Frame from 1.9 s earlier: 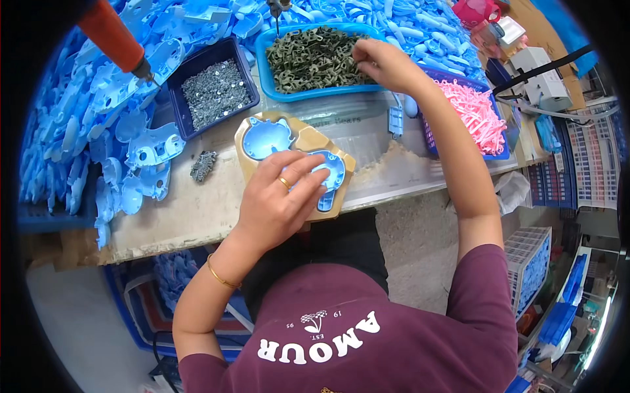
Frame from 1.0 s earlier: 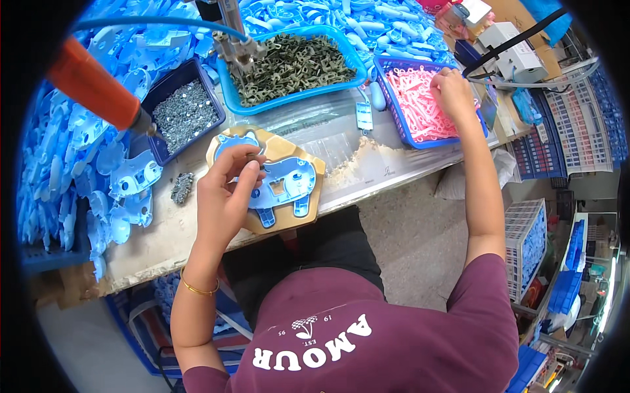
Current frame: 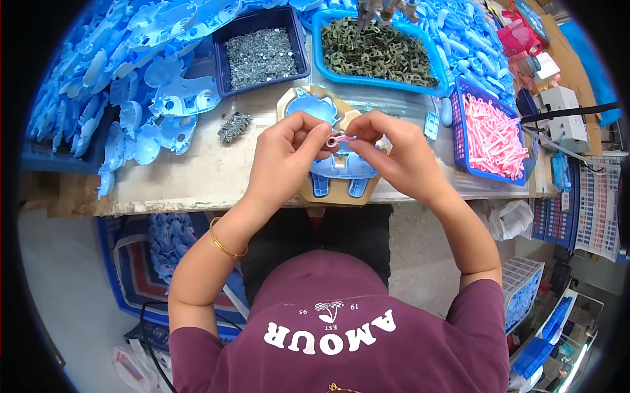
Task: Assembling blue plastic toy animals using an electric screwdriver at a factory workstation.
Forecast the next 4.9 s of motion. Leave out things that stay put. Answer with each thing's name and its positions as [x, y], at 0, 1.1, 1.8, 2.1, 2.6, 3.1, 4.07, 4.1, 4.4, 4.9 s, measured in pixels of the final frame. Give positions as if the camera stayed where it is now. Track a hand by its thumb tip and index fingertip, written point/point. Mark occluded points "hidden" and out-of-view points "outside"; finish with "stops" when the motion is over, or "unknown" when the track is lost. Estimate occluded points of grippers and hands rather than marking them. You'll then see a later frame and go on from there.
orange electric screwdriver: outside outside outside outside outside [276, 7] [355, 27] [356, 29] [366, 39] [433, 68]
pink plastic link: [341, 140] [323, 156] [338, 153] [338, 154] [343, 156] stops
small dark green clip: [331, 134] [315, 149] hidden hidden hidden hidden hidden hidden hidden hidden
left hand: [324, 125]/[328, 134] [302, 153]/[303, 140] [318, 182]/[320, 160] [318, 183]/[321, 161] [316, 174]/[317, 153] [271, 71]/[261, 64] [322, 130]/[314, 121] [323, 131]/[315, 122] [328, 137]/[320, 128] [356, 175]/[350, 166]
right hand: [352, 147]/[349, 133] [328, 160]/[328, 152] [361, 158]/[367, 152] [362, 159]/[367, 155] [222, 52]/outside outside [284, 22]/[289, 4] [286, 22]/[291, 4] [293, 37]/[296, 10] [361, 105]/[347, 64]

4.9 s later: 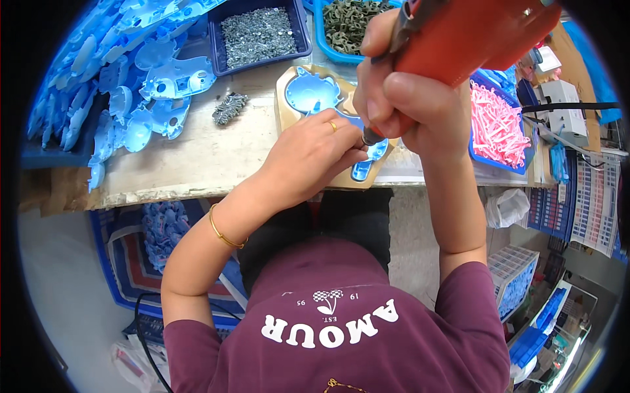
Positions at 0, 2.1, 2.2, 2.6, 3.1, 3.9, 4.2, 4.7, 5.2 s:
blue toy animal body shell: [330, 106] [330, 106] [330, 106] [330, 106] [305, 161] hidden hidden hidden hidden
black and silver screwdriver with blue hose: hidden [425, 23] [422, 24] [389, 53] outside stops
pink plastic link: [346, 137] [346, 137] [346, 137] [346, 137] [301, 173] hidden hidden hidden hidden
blue toy leg piece: hidden hidden hidden hidden hidden [469, 50] [410, 126] [376, 146] [358, 148]
left hand: [360, 157]/[354, 147] [318, 168]/[329, 146] [318, 168]/[328, 146] [321, 167]/[327, 148] [264, 203]/[255, 193] [272, 180]/[283, 144] [384, 166]/[407, 137] [360, 180]/[378, 153] [348, 185]/[360, 156]

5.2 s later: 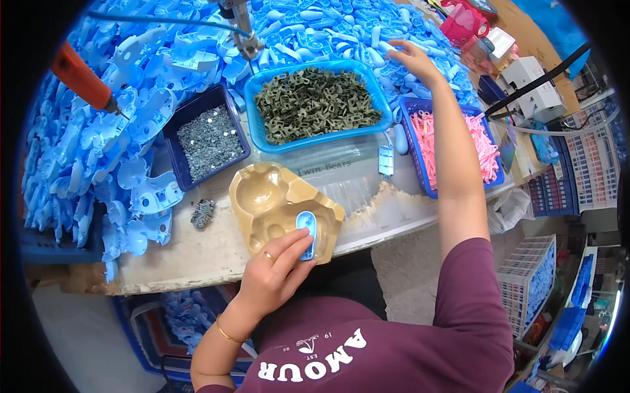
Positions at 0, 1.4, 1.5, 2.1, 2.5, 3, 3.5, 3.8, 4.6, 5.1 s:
blue toy leg piece: [306, 233] [280, 244] stops
blue toy leg piece: hidden [324, 187] [319, 212] [329, 230] [324, 232] [473, 194] [552, 156] hidden hidden hidden
left hand: [310, 262]/[310, 239] [290, 265]/[286, 244] [290, 265]/[286, 244] [249, 265]/[244, 247] [273, 259]/[276, 244] [264, 257]/[269, 244] [265, 255]/[269, 243] [267, 258]/[271, 245] [278, 262]/[282, 248] [287, 258]/[287, 243]
right hand: [387, 53]/[387, 42] [323, 159]/[324, 144] [312, 202]/[312, 185] [332, 228]/[328, 205] [323, 240]/[321, 210] [476, 199]/[472, 183] [550, 152]/[552, 154] [451, 149]/[443, 149] [324, 45]/[325, 41] [354, 75]/[352, 74]

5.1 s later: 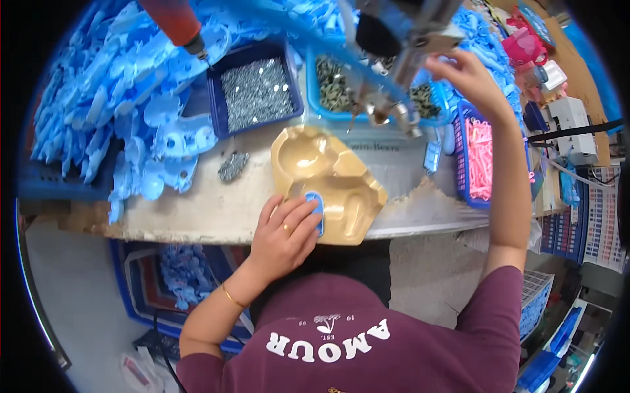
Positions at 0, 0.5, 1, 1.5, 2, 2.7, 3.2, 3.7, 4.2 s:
blue toy animal body shell: hidden [190, 60] [139, 61] [272, 170] [330, 184] [326, 180] stops
small dark green clip: hidden hidden hidden hidden hidden [363, 79] [388, 66] [343, 188] [329, 188]
blue toy leg piece: [429, 67] [354, 216] [350, 219] [350, 228] stops
left hand: [312, 231]/[317, 215] [293, 220]/[296, 197] [142, 80]/[139, 67] [242, 220]/[252, 202] [316, 224]/[327, 191] [335, 215]/[339, 177] [340, 218]/[342, 176] [337, 186]/[345, 166] [323, 183]/[329, 169]
right hand: [423, 64]/[419, 63] [364, 208]/[358, 192] [352, 198]/[349, 191] [383, 170]/[379, 164] [364, 220]/[359, 176] [364, 83]/[365, 73] [386, 66]/[384, 66] [430, 148]/[425, 137] [479, 133]/[481, 125]

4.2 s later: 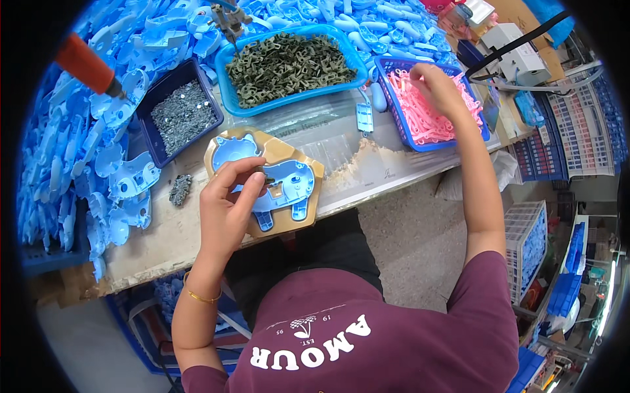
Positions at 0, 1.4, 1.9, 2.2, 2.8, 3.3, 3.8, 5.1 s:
orange electric screwdriver: [87, 65] [87, 65] [87, 65] [87, 65] [87, 65] [113, 68] [137, 73] [251, 74]
pink plastic link: hidden [277, 184] [262, 191] [260, 193] [276, 186] [270, 185] [283, 182] [283, 182]
small dark green clip: [267, 179] [263, 181] [253, 185] [250, 188] hidden hidden hidden hidden
left hand: [259, 176]/[262, 161] [254, 175]/[264, 176] [217, 177]/[220, 168] [238, 196]/[237, 184] [265, 217]/[259, 196] [260, 214]/[255, 193] [184, 130]/[173, 131] [258, 178]/[247, 173]
right hand: [414, 83]/[413, 75] [288, 189]/[277, 178] [266, 193]/[267, 185] [266, 194]/[267, 186] [294, 186]/[299, 177] [283, 180]/[285, 168] unknown

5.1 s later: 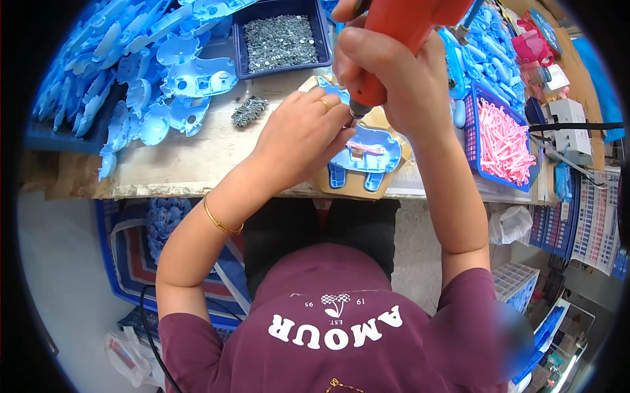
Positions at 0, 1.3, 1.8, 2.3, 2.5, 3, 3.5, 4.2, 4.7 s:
blue toy animal body shell: [362, 140] [362, 140] [362, 140] [362, 140] [362, 140] [362, 140] [228, 203] hidden hidden
orange electric screwdriver: [394, 39] [441, 63] outside stops
black and silver screwdriver with blue hose: hidden hidden hidden hidden [428, 45] [410, 62] outside stops
pink plastic link: [366, 148] [366, 148] [366, 148] [366, 148] [366, 148] [366, 148] [228, 206] hidden hidden
blue toy leg piece: [337, 176] [337, 176] [337, 176] [337, 176] [337, 176] [337, 176] [210, 252] hidden hidden
blue toy leg piece: [373, 181] [373, 181] [373, 181] [373, 181] [373, 181] [373, 181] [258, 225] hidden hidden
blue toy leg piece: hidden hidden hidden hidden hidden hidden hidden [449, 27] [372, 150]
left hand: [348, 133]/[341, 124] [366, 167]/[366, 141] [330, 174]/[338, 151] [331, 179]/[342, 158] [334, 178]/[344, 159] [334, 177]/[343, 159] [203, 228]/[194, 223] [320, 171]/[334, 142] [359, 157]/[379, 135]
right hand: [334, 32]/[332, 9] [401, 75]/[394, 51] unknown

